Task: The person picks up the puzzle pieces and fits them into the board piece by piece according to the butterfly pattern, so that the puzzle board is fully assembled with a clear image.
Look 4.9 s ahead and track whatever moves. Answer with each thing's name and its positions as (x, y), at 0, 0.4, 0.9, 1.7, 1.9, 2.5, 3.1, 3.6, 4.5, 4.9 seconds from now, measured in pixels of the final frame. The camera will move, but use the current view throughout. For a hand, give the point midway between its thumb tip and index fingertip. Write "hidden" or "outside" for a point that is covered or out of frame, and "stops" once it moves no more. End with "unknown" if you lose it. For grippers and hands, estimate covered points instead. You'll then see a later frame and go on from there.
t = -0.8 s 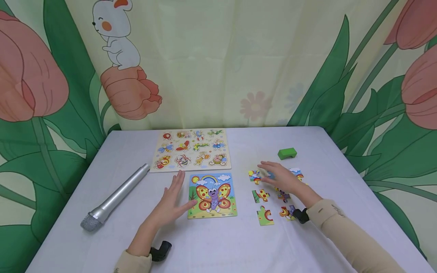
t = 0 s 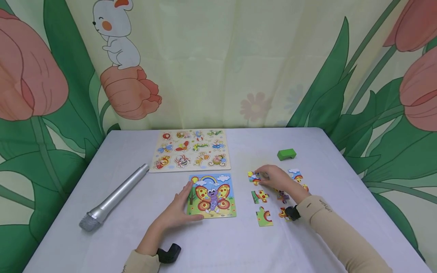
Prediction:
puzzle piece with yellow sun: (254, 177) (253, 177) (245, 177) (217, 183) (211, 184) (198, 183) stops
right hand: (259, 179) (259, 178) (252, 178) (222, 184) (216, 185) (205, 185) (202, 186) (205, 181) (243, 171) (264, 171)

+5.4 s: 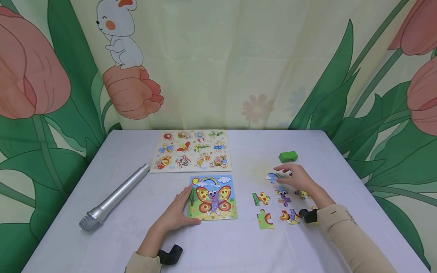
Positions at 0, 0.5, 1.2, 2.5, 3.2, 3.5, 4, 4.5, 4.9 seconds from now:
blue puzzle piece with rainbow: (274, 177) (275, 178) (274, 178) (247, 178) (221, 182) (213, 183) stops
right hand: (278, 175) (281, 178) (280, 178) (251, 179) (226, 184) (219, 185) (214, 187) stops

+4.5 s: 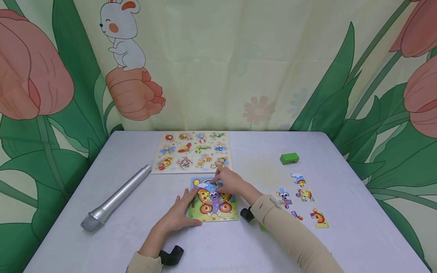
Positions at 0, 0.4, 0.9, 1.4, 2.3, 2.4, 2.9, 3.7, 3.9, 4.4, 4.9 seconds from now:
puzzle piece with cloud and wing tip: (298, 179) (298, 179) (298, 179) (298, 179) (298, 179) (298, 179) (298, 179) (298, 178) (298, 178) (297, 178) (289, 177)
right hand: (214, 189) (214, 189) (216, 185) (227, 178) (281, 177) (287, 177) (304, 179) (303, 180) (304, 181) (302, 181) (293, 179)

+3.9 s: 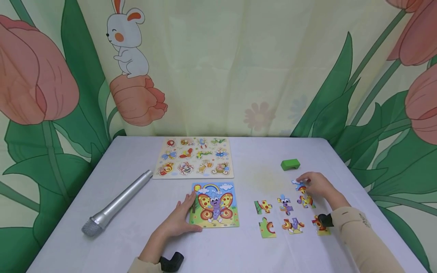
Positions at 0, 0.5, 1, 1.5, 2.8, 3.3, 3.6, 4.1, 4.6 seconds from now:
puzzle piece with cloud and wing tip: (299, 184) (298, 184) (290, 183) (275, 182) (232, 190) (228, 190) stops
right hand: (305, 187) (303, 187) (294, 186) (280, 184) (237, 191) (230, 194) stops

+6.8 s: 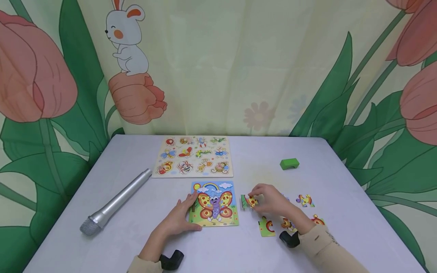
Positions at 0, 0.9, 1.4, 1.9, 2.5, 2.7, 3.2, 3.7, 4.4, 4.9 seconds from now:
puzzle piece with tree and wing: (250, 202) (206, 201) (202, 200) stops
right hand: (252, 204) (212, 206) (205, 206) (205, 207) (204, 207) (201, 206) (201, 207) (201, 207) (206, 200) (238, 193)

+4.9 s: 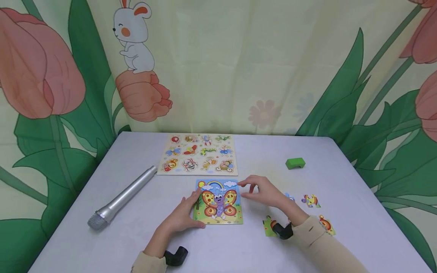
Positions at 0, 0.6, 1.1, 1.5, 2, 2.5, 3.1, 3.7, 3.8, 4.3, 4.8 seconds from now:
puzzle piece with purple butterfly face: (290, 197) (290, 197) (290, 204) (290, 204) (283, 201) (264, 198) (242, 200) (225, 200) (223, 200) stops
right hand: (243, 192) (281, 194) (293, 203) (293, 204) (285, 202) (267, 200) (244, 202) (228, 201) (226, 201) (220, 203) (220, 203)

